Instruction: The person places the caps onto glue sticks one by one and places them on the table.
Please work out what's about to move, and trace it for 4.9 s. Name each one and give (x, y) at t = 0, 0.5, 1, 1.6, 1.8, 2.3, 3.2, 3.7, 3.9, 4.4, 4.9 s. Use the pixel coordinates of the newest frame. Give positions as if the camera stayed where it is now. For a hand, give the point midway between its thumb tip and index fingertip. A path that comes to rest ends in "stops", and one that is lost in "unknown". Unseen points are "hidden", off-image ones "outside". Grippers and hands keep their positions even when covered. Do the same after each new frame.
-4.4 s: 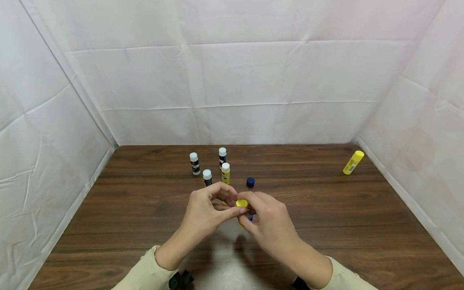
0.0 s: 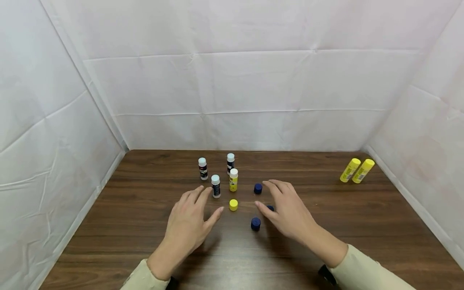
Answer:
yellow glue stick: (233, 180) (233, 180) (233, 180) (233, 180) (233, 180) (237, 180) (252, 185) (256, 188) (260, 185) (262, 189) (259, 196)
yellow cap: (233, 205) (233, 205) (233, 205) (233, 205) (233, 205) (233, 205) (235, 206) (233, 206) (232, 204) (224, 201) (215, 198)
left hand: (220, 197) (226, 201) (229, 204) (229, 205) (230, 206) (237, 204) (239, 202) (237, 201) (235, 201) (228, 200) (220, 199)
right hand: (260, 190) (244, 177) (236, 175) (233, 177) (233, 177) (236, 178) (249, 182) (252, 183) (255, 181) (256, 186) (255, 196)

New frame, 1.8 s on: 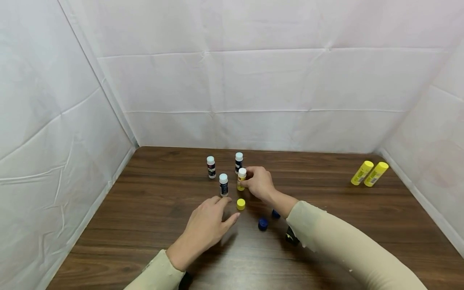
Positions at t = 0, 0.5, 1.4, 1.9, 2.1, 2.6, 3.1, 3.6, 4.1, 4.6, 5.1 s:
yellow glue stick: (241, 180) (245, 180) (260, 185) (265, 188) (269, 186) (271, 190) (267, 197) (271, 203) (273, 208) (275, 207) (276, 205)
yellow cap: (241, 205) (241, 205) (242, 206) (241, 205) (239, 204) (231, 200) (223, 198) (225, 201) (223, 202) (225, 202) (228, 203)
left hand: (237, 205) (245, 204) (246, 202) (244, 201) (242, 201) (236, 200) (228, 199) (229, 202) (227, 203) (228, 203) (231, 202)
right hand: (241, 177) (244, 178) (257, 182) (260, 183) (264, 182) (265, 187) (263, 196) (268, 202) (269, 207) (270, 207) (273, 204)

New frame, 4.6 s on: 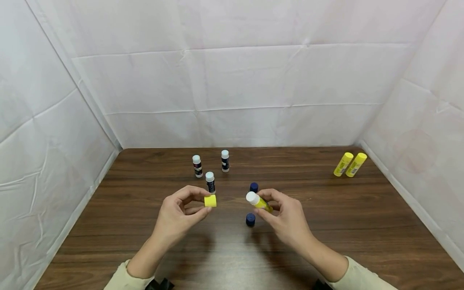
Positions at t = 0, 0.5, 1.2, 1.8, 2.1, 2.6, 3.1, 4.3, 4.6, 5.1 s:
yellow glue stick: (259, 202) (260, 200) (260, 200) (254, 203) (251, 206) (250, 208) (250, 208) (246, 211) stops
yellow cap: (210, 201) (213, 201) (214, 201) (220, 203) (226, 205) (231, 207) (233, 208) stops
left hand: (214, 201) (217, 200) (218, 199) (223, 202) (227, 204) (233, 205) (235, 207) (237, 211) (237, 208) (240, 207)
right hand: (256, 202) (259, 200) (261, 199) (258, 201) (254, 203) (252, 205) (252, 206) (249, 206) stops

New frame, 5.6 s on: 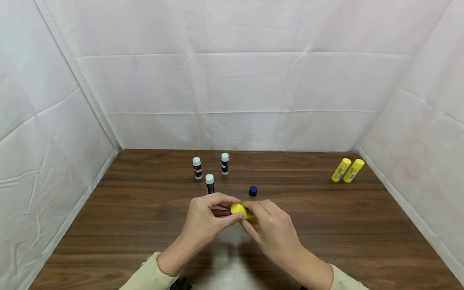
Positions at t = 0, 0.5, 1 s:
yellow glue stick: (246, 214) (247, 215) (258, 212)
yellow cap: (237, 210) (246, 211) (264, 206)
right hand: (243, 211) (243, 210) (259, 205)

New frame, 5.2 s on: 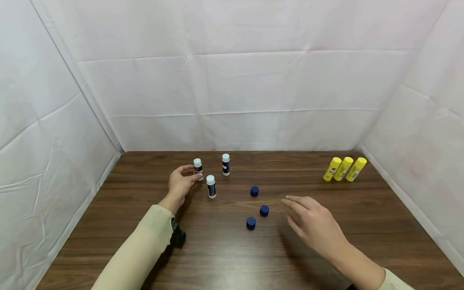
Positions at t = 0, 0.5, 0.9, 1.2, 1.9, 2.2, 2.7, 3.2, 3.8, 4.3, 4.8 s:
dark blue glue stick: (198, 169) (198, 169) (198, 169) (196, 171) (193, 176) (194, 179) (194, 185) (195, 188) (197, 187) (199, 184) (203, 183)
dark blue cap: (264, 210) (264, 210) (264, 210) (264, 210) (264, 210) (264, 209) (265, 208) (266, 204) (268, 197) (265, 190) (264, 189)
left hand: (201, 169) (202, 167) (203, 167) (201, 168) (198, 172) (199, 174) (200, 180) (201, 184) (203, 186) (206, 182) (208, 181)
right hand: (284, 207) (279, 215) (277, 214) (273, 211) (261, 208) (260, 209) (261, 208) (262, 202) (265, 197) (262, 189) (262, 189)

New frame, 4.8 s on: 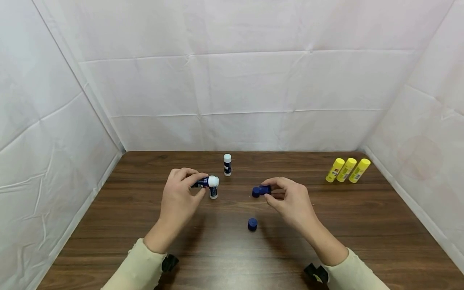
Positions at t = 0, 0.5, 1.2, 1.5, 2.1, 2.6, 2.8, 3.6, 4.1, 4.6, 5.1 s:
dark blue glue stick: (204, 183) (209, 185) (220, 187) (226, 187) (231, 191) (232, 192) (234, 194) stops
dark blue cap: (265, 190) (265, 189) (254, 190) (251, 189) (249, 191) (248, 192) (249, 193) stops
left hand: (209, 181) (212, 181) (222, 184) (228, 184) (234, 188) (236, 189) (239, 191) (240, 193) stops
right hand: (264, 190) (265, 189) (256, 189) (253, 188) (250, 191) stops

